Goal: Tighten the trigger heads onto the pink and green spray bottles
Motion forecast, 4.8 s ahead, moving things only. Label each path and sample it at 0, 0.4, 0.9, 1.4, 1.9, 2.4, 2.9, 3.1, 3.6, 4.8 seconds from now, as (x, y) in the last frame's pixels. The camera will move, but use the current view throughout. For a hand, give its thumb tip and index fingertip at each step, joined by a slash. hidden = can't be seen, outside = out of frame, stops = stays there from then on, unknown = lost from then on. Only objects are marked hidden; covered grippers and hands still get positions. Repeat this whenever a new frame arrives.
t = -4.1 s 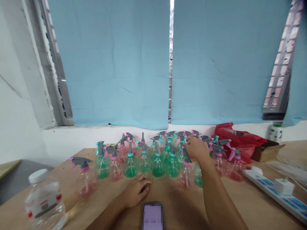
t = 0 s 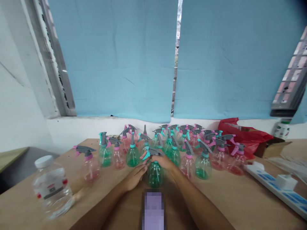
green spray bottle with grey and teal trigger: (155, 172) (155, 172) (155, 172) (155, 172) (155, 173) (155, 173) (155, 173) (156, 172) (188, 121) (184, 142)
left hand: (147, 168)/(151, 164) (150, 174)/(152, 173) stops
right hand: (150, 160)/(144, 158) (151, 160)/(146, 159) (152, 160)/(147, 160) (152, 160)/(146, 158) (152, 161)/(145, 158) (151, 162)/(147, 162) (149, 157)/(145, 157) (147, 156)/(148, 156) (198, 118)/(197, 116) (188, 139)/(188, 139)

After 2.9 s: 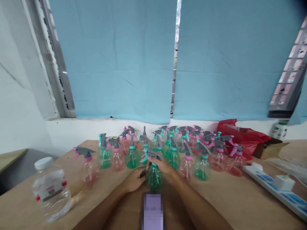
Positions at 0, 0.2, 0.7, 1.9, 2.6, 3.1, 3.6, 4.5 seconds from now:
green spray bottle with grey and teal trigger: (154, 174) (155, 174) (187, 122) (184, 143) (183, 142) (183, 142) (183, 142) hidden
pink spray bottle with grey and pink trigger: (218, 158) (218, 158) (218, 158) (218, 158) (218, 158) (218, 157) (218, 157) (190, 129)
right hand: (149, 158)/(145, 158) (147, 157)/(148, 158) (197, 120)/(196, 118) (188, 140)/(187, 141) (189, 138)/(188, 141) (205, 128)/(204, 126) (211, 140)/(212, 137) (201, 121)/(201, 115)

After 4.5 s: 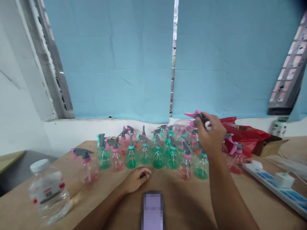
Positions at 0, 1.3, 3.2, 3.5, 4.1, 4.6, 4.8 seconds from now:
pink spray bottle with grey and pink trigger: (188, 128) (151, 170) (155, 172) stops
left hand: (149, 175)/(151, 174) (144, 165)/(147, 167) (149, 180)/(148, 177) (149, 178)/(148, 175) (149, 176)/(149, 172) (149, 175)/(148, 173) (147, 175)/(146, 174)
right hand: (199, 120)/(200, 113) (145, 155)/(146, 155) (152, 161)/(149, 163) unknown

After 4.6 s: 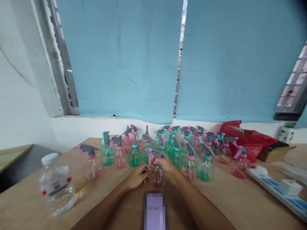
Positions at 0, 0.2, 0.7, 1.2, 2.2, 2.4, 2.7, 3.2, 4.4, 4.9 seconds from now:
pink spray bottle with grey and pink trigger: (158, 173) (158, 173) (158, 173) (157, 174) (183, 130) (216, 127) (217, 141) (218, 151) hidden (212, 151)
left hand: (151, 174)/(150, 172) (150, 174)/(149, 172) (150, 174)/(149, 173) (150, 175)/(149, 173) (151, 175)/(149, 174) (150, 175)/(150, 175) (152, 174)/(150, 175) (153, 174)/(151, 175) (146, 164)/(146, 166) (129, 155)/(126, 153)
right hand: (155, 162)/(150, 162) (154, 162)/(153, 163) (154, 162)/(151, 163) (154, 162)/(151, 163) (195, 123)/(195, 119) (226, 120)/(229, 115) (216, 128)/(217, 128) (212, 140)/(212, 140) (184, 131)/(183, 132) (147, 162)/(146, 165)

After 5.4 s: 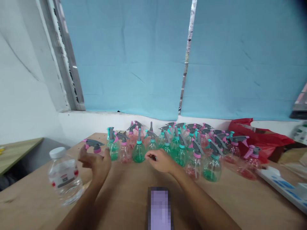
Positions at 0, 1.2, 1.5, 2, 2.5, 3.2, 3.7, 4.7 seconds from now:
pink spray bottle with grey and pink trigger: (98, 159) (136, 164) (151, 164) (163, 163) (168, 167) (169, 170) stops
right hand: (148, 158)/(146, 161) (140, 173)/(139, 148) (149, 162)/(144, 151) (157, 150)/(154, 147) (162, 153)/(160, 147) (163, 158)/(160, 155) (163, 158)/(160, 156) (159, 158)/(161, 159)

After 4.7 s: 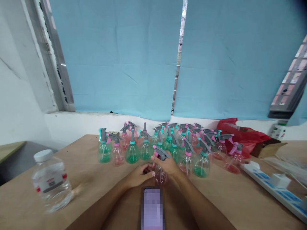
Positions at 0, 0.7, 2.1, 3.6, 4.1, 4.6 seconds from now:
pink spray bottle with grey and pink trigger: (161, 170) (160, 170) (148, 164) (119, 165) (100, 165) (99, 164)
left hand: (155, 173)/(156, 170) (155, 171)/(156, 169) (152, 171)/(150, 156) (120, 171)/(120, 159) (103, 169)/(88, 156) (109, 173)/(105, 163)
right hand: (152, 158)/(154, 159) (152, 156)/(153, 157) (153, 159)/(147, 158) (151, 165)/(146, 165) stops

